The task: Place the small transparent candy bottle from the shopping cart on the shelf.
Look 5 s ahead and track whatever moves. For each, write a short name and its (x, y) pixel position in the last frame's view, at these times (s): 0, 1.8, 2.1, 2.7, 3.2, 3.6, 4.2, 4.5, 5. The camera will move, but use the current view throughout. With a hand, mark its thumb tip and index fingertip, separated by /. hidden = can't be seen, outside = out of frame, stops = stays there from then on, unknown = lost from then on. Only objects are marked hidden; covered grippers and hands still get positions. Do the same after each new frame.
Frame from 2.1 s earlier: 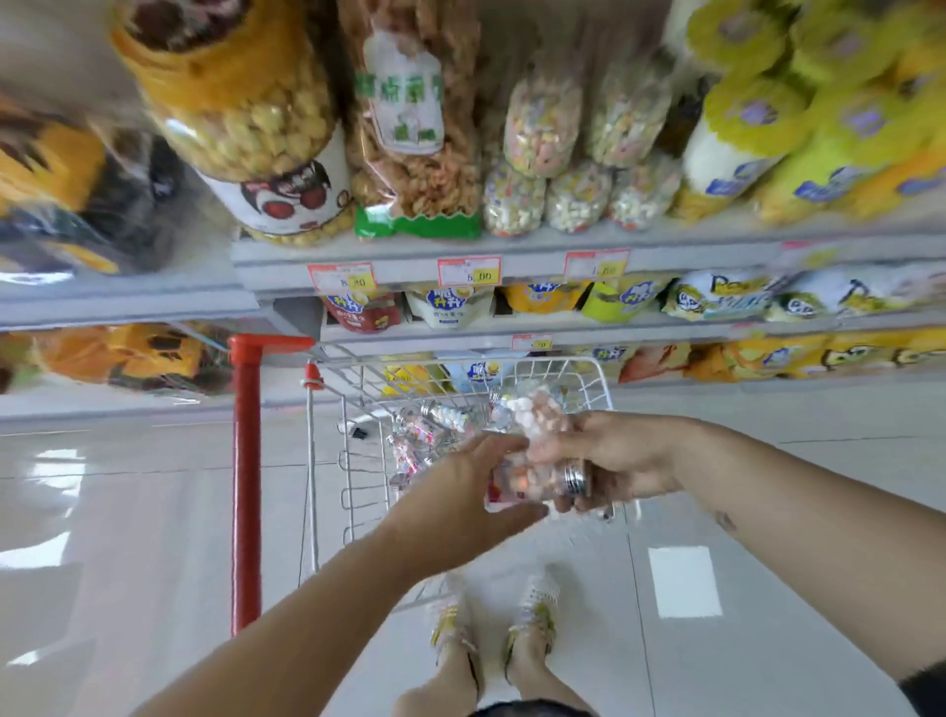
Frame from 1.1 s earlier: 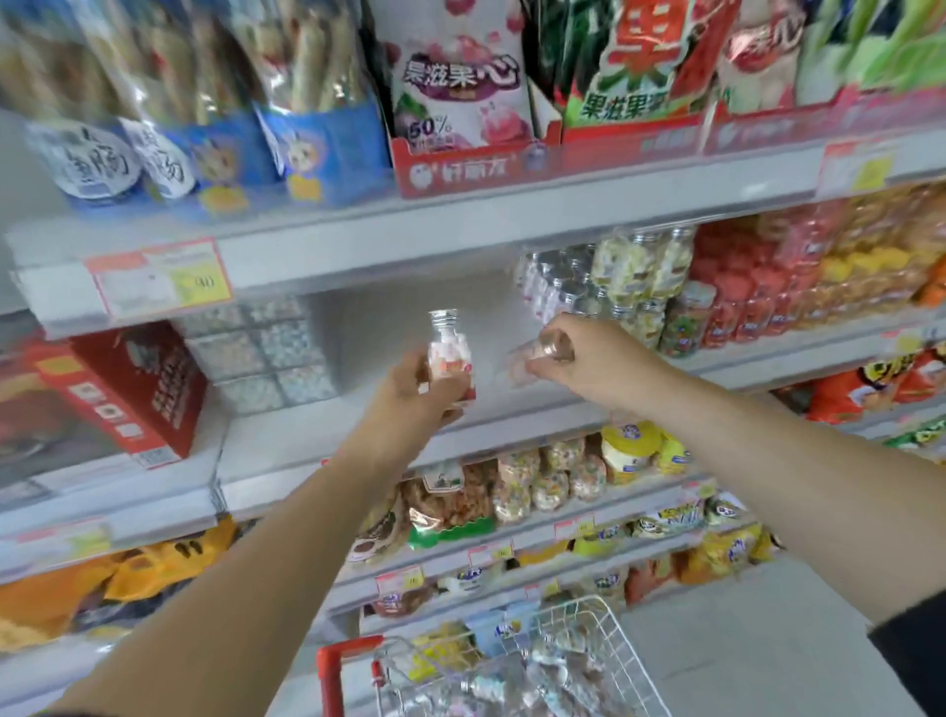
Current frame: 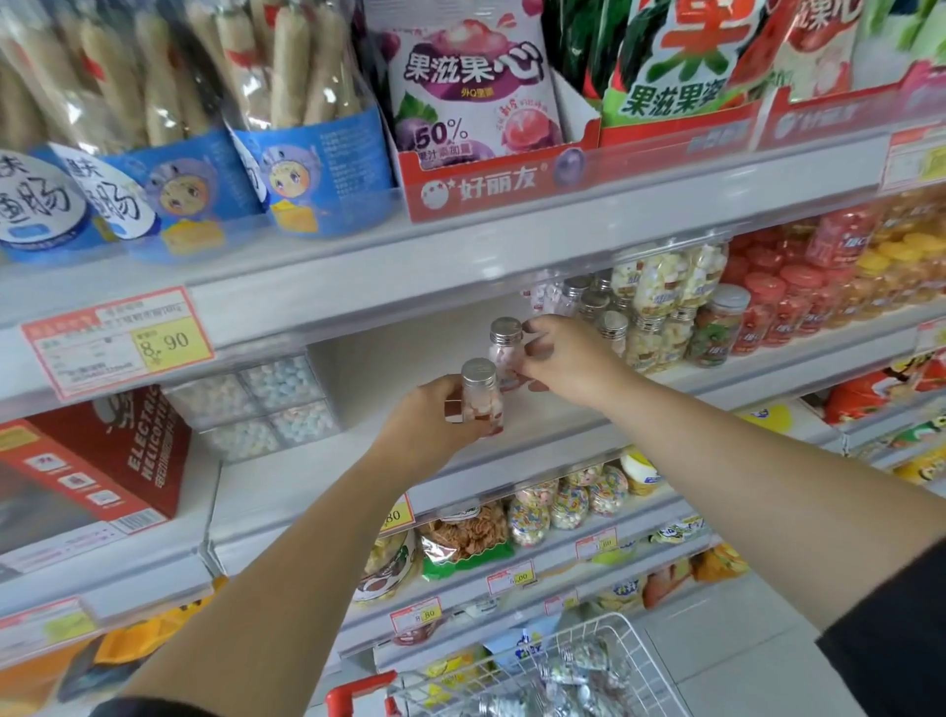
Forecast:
small clear bottle of pink candy: (480, 396) (491, 267) (491, 263) (493, 259) (491, 250) stops
small clear bottle of pink candy: (507, 352) hidden (510, 279) (515, 278) (512, 277) stops
left hand: (495, 429)/(482, 398) (503, 303)/(485, 269) (494, 295)/(481, 259) (491, 280)/(476, 258) (491, 269)/(477, 253) (482, 275)/(473, 254) (490, 278)/(489, 260) (492, 267)/(489, 224) (491, 265)/(490, 240)

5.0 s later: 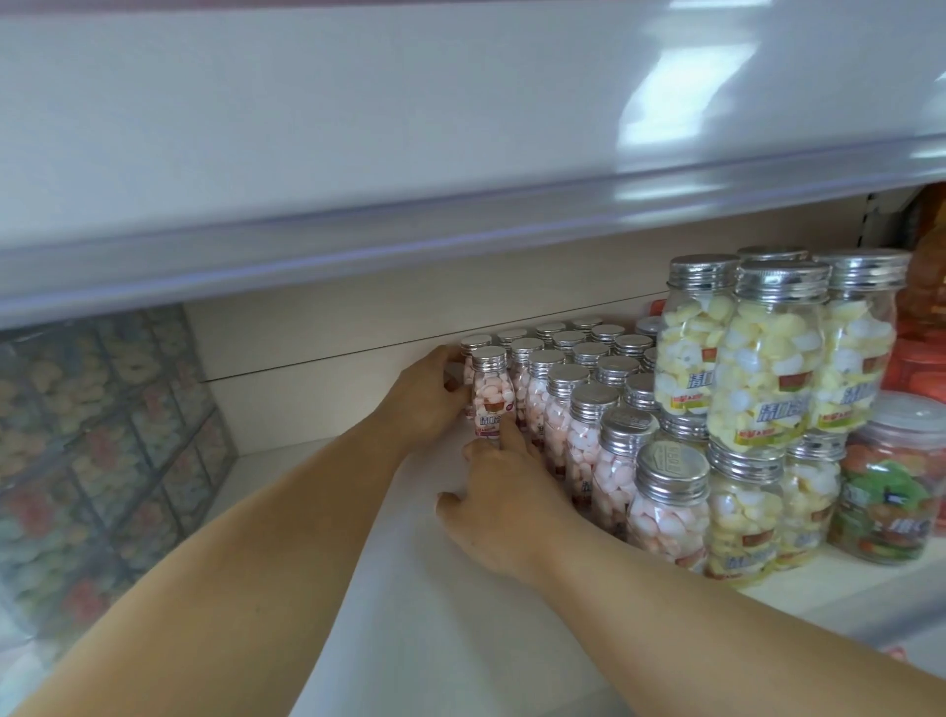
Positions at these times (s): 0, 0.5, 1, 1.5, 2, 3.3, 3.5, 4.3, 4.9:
small clear bottle of pink candy: hidden hidden hidden hidden hidden hidden outside hidden (529, 654)
left hand: (473, 387)/(474, 355) (475, 392)/(461, 382) (448, 412)/(445, 384) (402, 492)/(435, 447) outside outside outside unknown
right hand: (444, 485)/(469, 441) (442, 485)/(470, 440) (440, 494)/(470, 456) (438, 594)/(424, 546) outside outside outside unknown

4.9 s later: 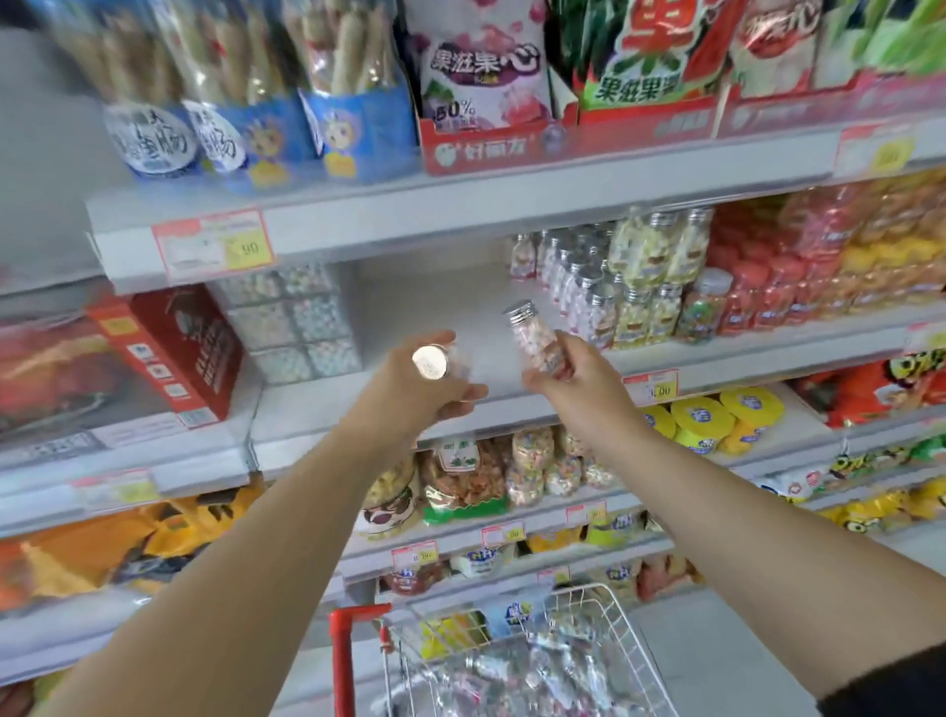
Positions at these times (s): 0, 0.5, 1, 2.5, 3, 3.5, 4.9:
small clear bottle of pink candy: (439, 365) (442, 330) (447, 325) (449, 324) (451, 325) (515, 289) (543, 282)
small clear bottle of pink candy: (537, 340) (508, 303) (515, 299) (527, 270) (527, 269) (528, 259) (528, 259)
left hand: (467, 387)/(456, 344) (466, 325)/(444, 320) (467, 349)/(443, 325) (462, 352)/(445, 329) (459, 355)/(449, 330) (517, 313)/(506, 292) (524, 400)/(534, 381)
right hand: (523, 374)/(535, 348) (486, 338)/(515, 321) (510, 352)/(507, 339) (486, 323)/(513, 303) (493, 323)/(515, 310) (556, 377)/(551, 387) (589, 449)/(568, 438)

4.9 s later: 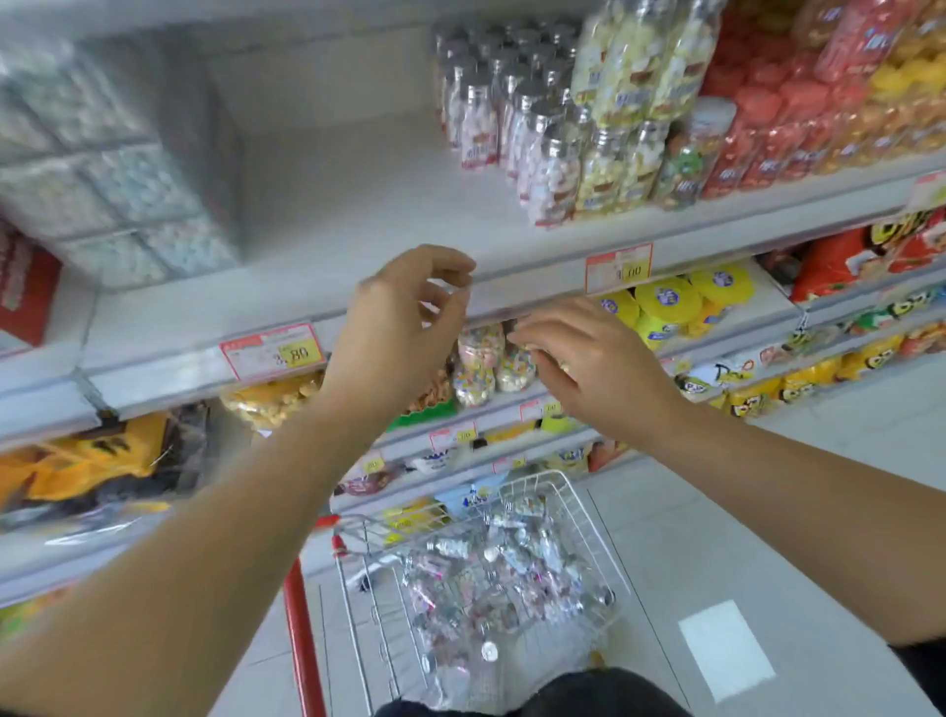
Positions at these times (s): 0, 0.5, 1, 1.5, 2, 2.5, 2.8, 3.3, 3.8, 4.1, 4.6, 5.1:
small clear bottle of pink candy: hidden hidden hidden hidden (518, 599) (521, 595) (523, 595) (524, 568) (584, 460) (548, 213) (477, 174) (469, 153)
small clear bottle of pink candy: hidden hidden hidden hidden hidden (469, 634) (472, 633) (459, 609) (477, 449) (412, 268) (330, 177) (321, 184)
small clear bottle of pink candy: hidden hidden hidden hidden hidden (473, 662) (481, 660) (470, 636) (493, 515) (439, 347) (358, 241) (345, 240)
left hand: (457, 294)/(470, 268) (478, 585)/(482, 566) (479, 639)/(479, 615) (462, 639)/(472, 603) (475, 662)/(473, 616) (452, 673)/(474, 619) (468, 681)/(480, 628) (470, 660)/(475, 609) (506, 549)/(498, 485) (459, 394)/(437, 303) (375, 281)/(353, 196) (364, 276)/(335, 195)
right hand: (542, 350)/(517, 338) (592, 574)/(579, 572) (558, 610)/(545, 595) (526, 612)/(529, 603) (517, 617)/(515, 610) (515, 600)/(517, 589) (515, 599)/(518, 576) (514, 572)/(520, 569) (566, 453)/(566, 451) (522, 218)/(525, 208) (453, 159)/(464, 196) (442, 227)/(447, 206)

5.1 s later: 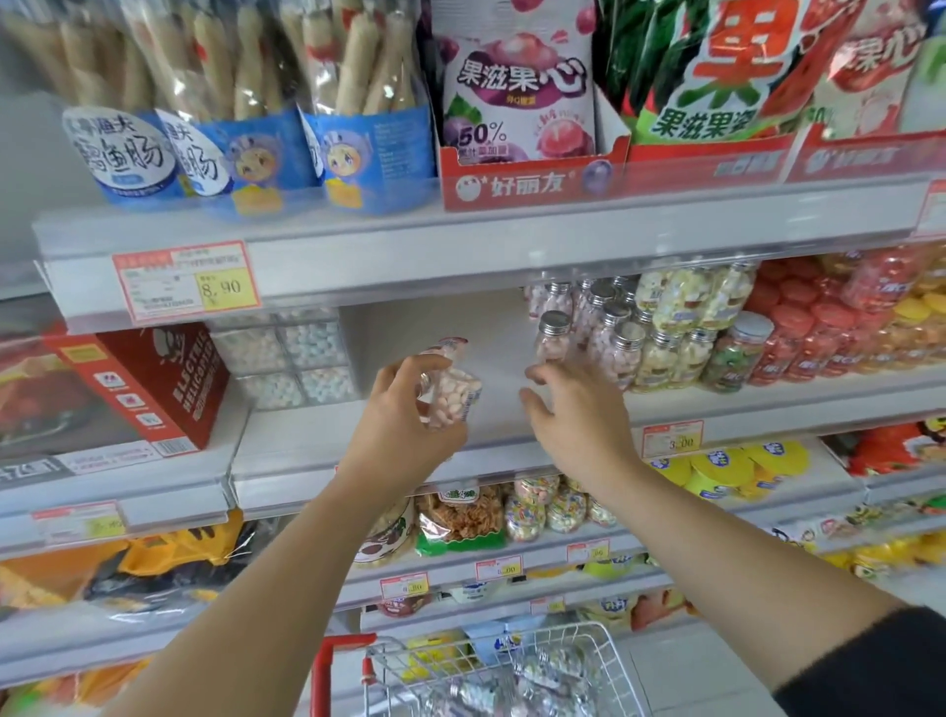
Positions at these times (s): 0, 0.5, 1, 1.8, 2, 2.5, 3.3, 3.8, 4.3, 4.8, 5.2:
small clear bottle of pink candy: (553, 342) (558, 322) (564, 320) (565, 306) stops
small clear bottle of pink candy: (440, 356) (442, 360) (446, 362) (500, 381) (531, 357) (539, 356) (571, 345) (568, 343) (573, 327) stops
small clear bottle of pink candy: (451, 398) (453, 399) (453, 403) (478, 431) (455, 405) (439, 396) (444, 403) (444, 403) (449, 400) (529, 409) (565, 361)
left hand: (460, 427)/(449, 365) (464, 425)/(449, 366) (466, 429)/(452, 367) (461, 458)/(502, 396) (454, 438)/(471, 372) (451, 420)/(442, 359) (455, 424)/(444, 363) (456, 423)/(444, 362) (462, 418)/(450, 358) (520, 383)/(536, 419) (566, 377)/(562, 372)
right hand: (524, 391)/(529, 373) (516, 378)/(526, 364) (508, 375)/(516, 360) (500, 408)/(493, 364) (508, 384)/(536, 363) (528, 404)/(553, 361) (522, 400)/(523, 373) (519, 405)/(532, 381) (520, 401)/(522, 368) (525, 436)/(529, 385) (548, 379)/(562, 373)

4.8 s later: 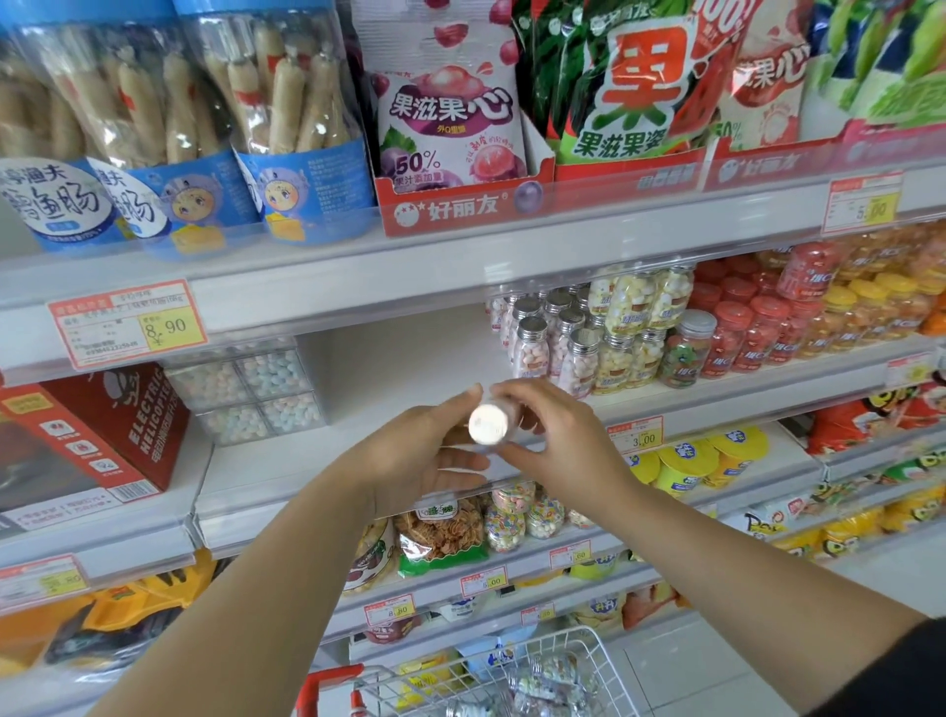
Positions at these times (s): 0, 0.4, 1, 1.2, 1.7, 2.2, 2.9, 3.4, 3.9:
small clear bottle of pink candy: (492, 421) (527, 370) (537, 372) (537, 370) (541, 370) (547, 377) stops
left hand: (481, 396)/(501, 430) (527, 387)/(525, 381) (529, 398)/(517, 378) (536, 394)/(497, 354) (544, 395)/(524, 367) (501, 543)/(513, 515) outside outside outside
right hand: (492, 447)/(492, 397) (512, 390)/(525, 383) (581, 413)/(572, 396) (577, 410)/(565, 396) (578, 416)/(564, 399) (583, 575)/(569, 570) outside outside outside

